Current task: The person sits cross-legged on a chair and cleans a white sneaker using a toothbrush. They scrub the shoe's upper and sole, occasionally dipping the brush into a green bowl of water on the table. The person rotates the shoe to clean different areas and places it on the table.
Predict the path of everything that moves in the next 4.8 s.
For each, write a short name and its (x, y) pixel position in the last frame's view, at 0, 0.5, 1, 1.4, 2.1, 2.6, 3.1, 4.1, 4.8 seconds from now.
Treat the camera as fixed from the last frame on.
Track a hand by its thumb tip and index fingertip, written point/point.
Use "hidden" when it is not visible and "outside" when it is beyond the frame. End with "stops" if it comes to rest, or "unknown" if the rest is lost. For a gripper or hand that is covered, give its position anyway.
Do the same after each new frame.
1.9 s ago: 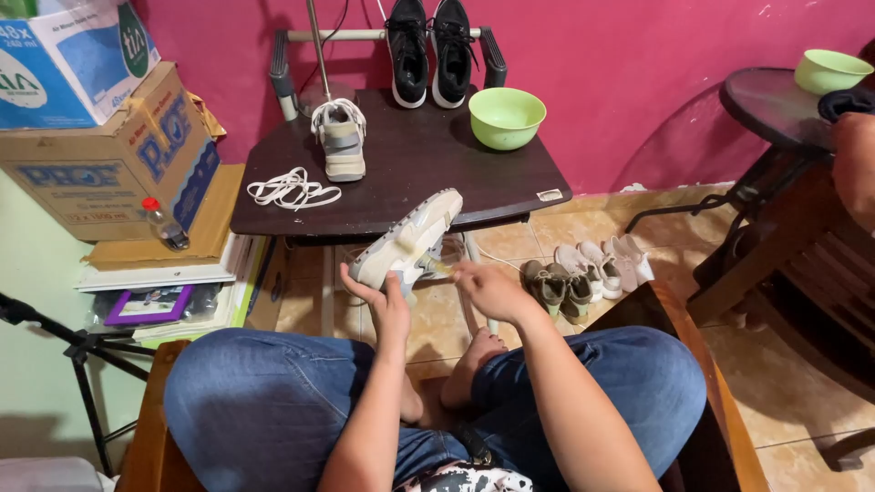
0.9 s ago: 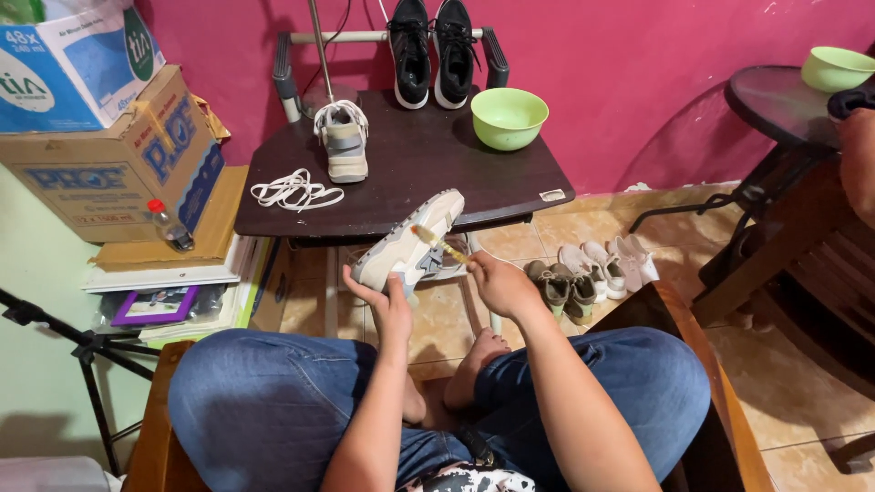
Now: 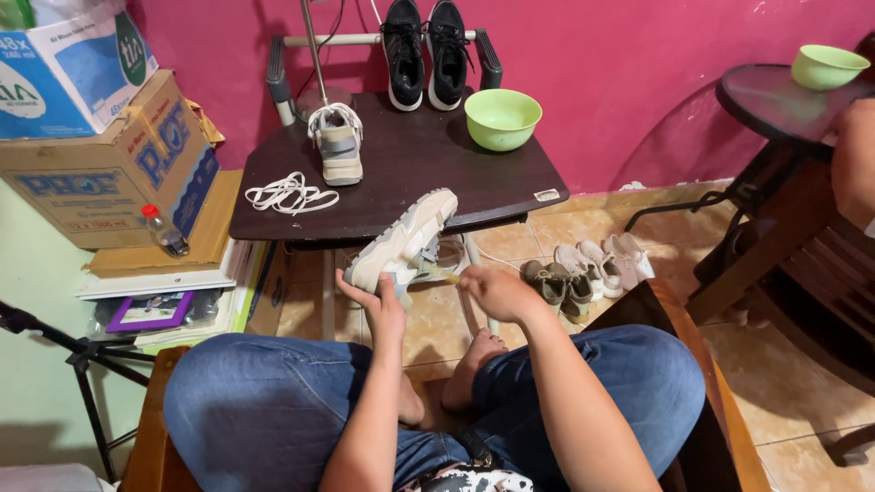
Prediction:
yellow toothbrush: (440, 271) (433, 278) (429, 280) (428, 282) (439, 252) (431, 256) (426, 267) (416, 262) (468, 224)
right hand: (469, 281)/(458, 282) (466, 285)/(459, 289) (464, 288)/(458, 294) (457, 293)/(454, 296) (464, 266)/(458, 268) (458, 270)/(453, 272) (451, 278)/(443, 276) (441, 274)/(432, 268) (477, 253)/(474, 236)

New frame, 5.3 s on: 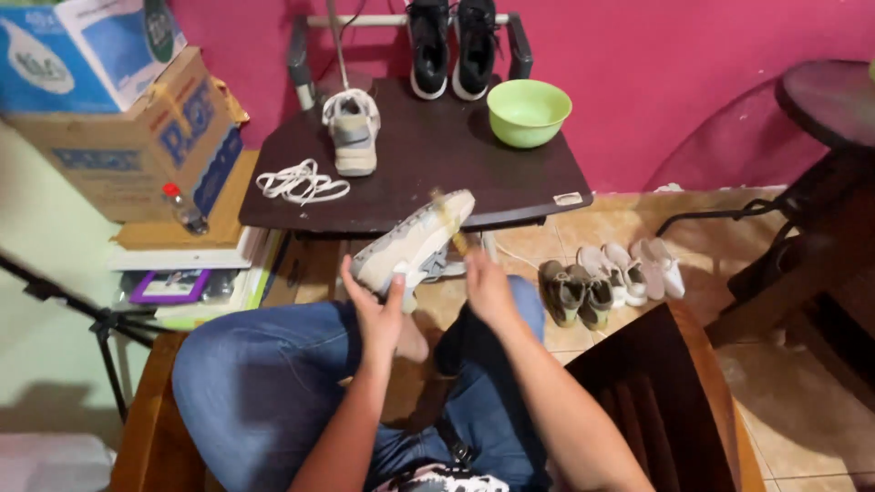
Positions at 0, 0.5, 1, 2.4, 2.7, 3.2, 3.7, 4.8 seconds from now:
white and grey unlaced sneaker: (413, 246) (414, 221) (415, 190) (408, 191) (407, 190) (410, 186) (411, 186) (393, 219)
yellow toothbrush: (453, 227) (474, 205) (503, 162) (525, 107) (541, 97) (546, 51) (553, 102) (474, 126)
left hand: (403, 277)/(347, 255) (393, 241)/(344, 215) (390, 207)/(353, 188) (381, 208)/(353, 198) (380, 207)/(356, 195) (389, 203)/(354, 189) (391, 205)/(355, 195) (373, 252)/(328, 240)
right hand: (469, 258)/(464, 258) (487, 238)/(476, 230) (499, 201)/(506, 185) (534, 133)/(537, 129) (555, 95)/(558, 104) (560, 69)/(564, 68) (566, 114)/(568, 115) (501, 156)/(500, 148)

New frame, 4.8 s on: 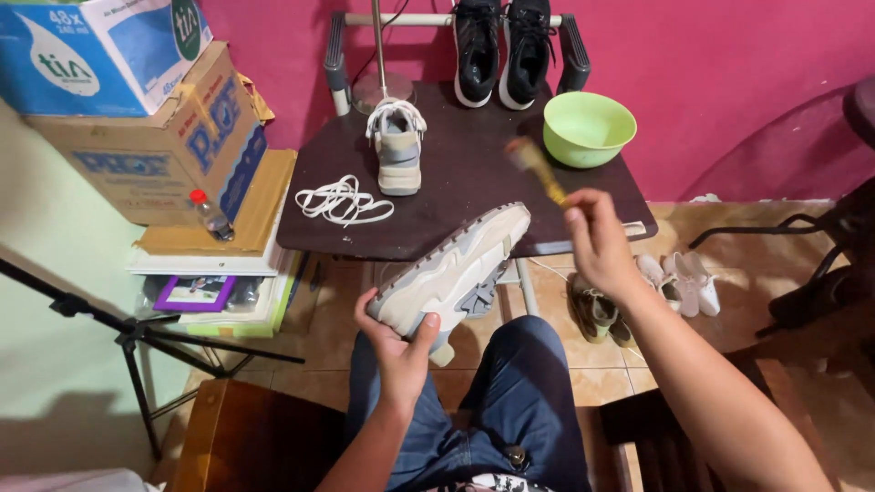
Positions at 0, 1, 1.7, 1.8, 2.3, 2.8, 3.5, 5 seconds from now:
white and grey unlaced sneaker: (450, 276) (525, 361) (516, 428) (505, 415) (514, 402) (473, 291) (473, 274) (490, 272)
yellow toothbrush: (543, 175) (595, 336) (537, 373) (554, 382) (545, 365) (489, 279) (496, 271) (511, 256)
left hand: (429, 316)/(377, 294) (519, 394)/(448, 307) (491, 435)/(448, 340) (476, 426)/(431, 338) (506, 427)/(435, 355) (474, 308)/(408, 282) (479, 302)/(419, 250) (502, 294)/(434, 244)
right hand: (573, 212)/(570, 201) (641, 352)/(640, 336) (581, 388)/(574, 376) (601, 393)/(595, 385) (580, 396)/(575, 382) (514, 319)/(507, 299) (514, 305)/(510, 288) (551, 292)/(541, 277)

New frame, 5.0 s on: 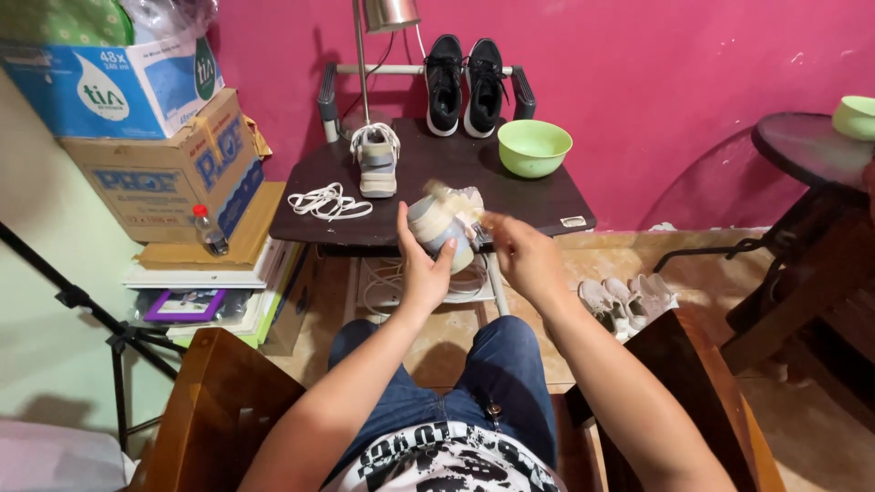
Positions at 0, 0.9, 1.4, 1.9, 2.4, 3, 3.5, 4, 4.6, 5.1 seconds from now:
white and grey unlaced sneaker: (446, 223) (431, 228) (430, 231) (438, 228) (437, 228) (435, 231) stops
yellow toothbrush: (461, 206) (452, 232) (457, 227) (452, 244) (476, 235) (466, 248) (460, 246) (471, 265) (475, 260) (458, 273)
left hand: (456, 241)/(400, 200) (440, 251)/(376, 216) (438, 265)/(371, 228) (452, 264)/(379, 216) (458, 268)/(376, 216) (459, 272)/(376, 224) (455, 277)/(378, 229) (447, 276)/(367, 231) stops
right hand: (494, 235)/(485, 223) (486, 249)/(476, 235) (490, 247)/(480, 232) (486, 258)/(477, 247) (507, 252)/(498, 241) (496, 265)/(488, 253) (488, 267)/(480, 252) (491, 276)/(489, 271) (501, 277)/(500, 275) (494, 283)/(487, 277)

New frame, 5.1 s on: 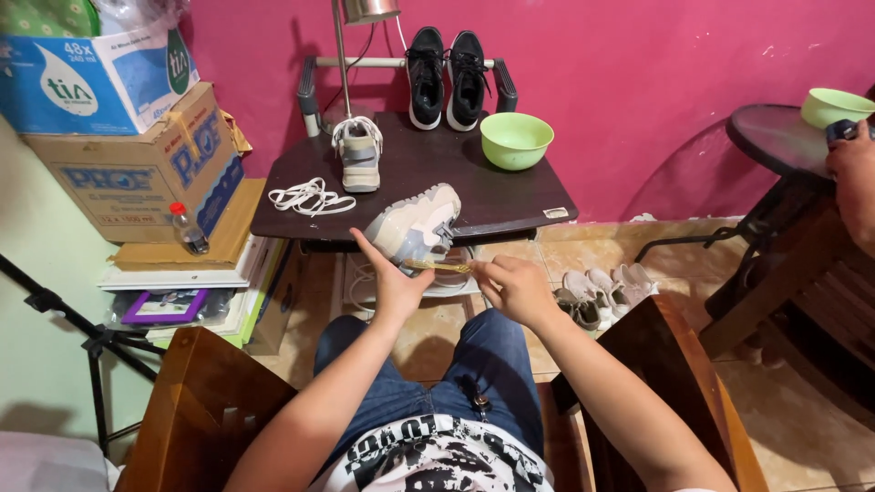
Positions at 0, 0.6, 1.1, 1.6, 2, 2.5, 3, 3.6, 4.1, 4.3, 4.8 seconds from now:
white and grey unlaced sneaker: (413, 227) (413, 227) (406, 229) (402, 234) (398, 235) (394, 234) (399, 239) (394, 234) (389, 232) (387, 232) (389, 215)
yellow toothbrush: (442, 267) (458, 242) (448, 251) (432, 240) (454, 219) (440, 210) (452, 223) (425, 241) (436, 236) (431, 239) (422, 218)
left hand: (435, 273)/(351, 227) (435, 271)/(351, 227) (425, 275)/(344, 242) (424, 273)/(342, 246) (418, 275)/(338, 264) (409, 277)/(336, 274) (411, 282)/(337, 262) (406, 271)/(333, 264) (388, 268)/(332, 272) (388, 267)/(329, 270) (376, 238)/(339, 263)
right hand: (478, 276)/(470, 270) (485, 262)/(478, 252) (467, 268)/(461, 254) (451, 262)/(448, 251) (460, 241)/(459, 234) (452, 233)/(452, 225) (461, 239)/(456, 233) (450, 263)/(443, 249) (463, 256)/(455, 238) (457, 252)/(448, 238) (453, 229)/(443, 219)

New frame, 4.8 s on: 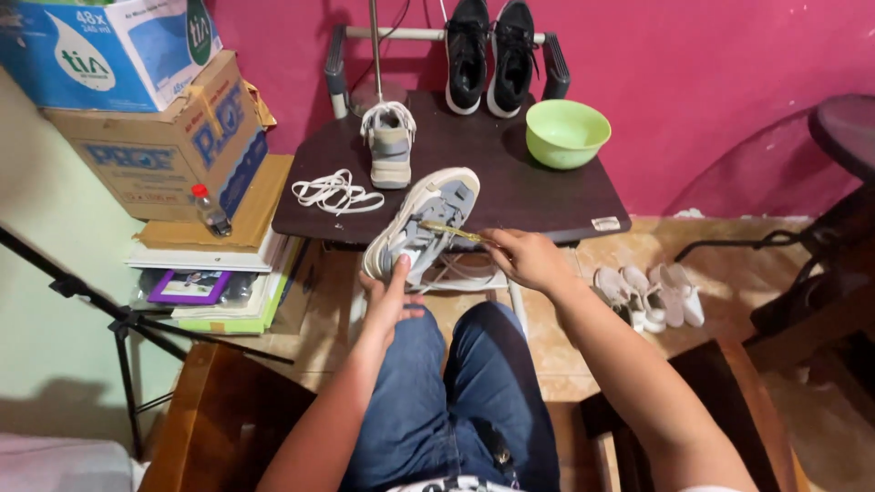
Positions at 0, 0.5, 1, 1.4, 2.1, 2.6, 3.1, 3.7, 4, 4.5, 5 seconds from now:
white and grey unlaced sneaker: (421, 227) (452, 208) (452, 208) (461, 201) stops
yellow toothbrush: (457, 232) (486, 185) (485, 175) (492, 179) (501, 184) (497, 183) (512, 189) (499, 178) (499, 180) (495, 177) (498, 186)
left hand: (406, 256)/(365, 273) (408, 221)/(401, 262) (444, 197)/(437, 182) (437, 195)/(435, 192) (442, 210)/(439, 209) (442, 215)/(438, 213) (439, 213)/(436, 207) (438, 206)/(433, 199) (435, 203)/(433, 198) (439, 210)/(438, 206) (447, 214)/(445, 212)
right hand: (491, 248)/(480, 235) (517, 199)/(518, 195) (511, 188)/(510, 186) (520, 192)/(519, 191) (528, 206)/(531, 204) (528, 200)/(530, 198) (546, 205)/(545, 202) (520, 196)/(522, 193) (517, 196)/(522, 198) (519, 195)/(523, 193) (525, 200)/(525, 197)

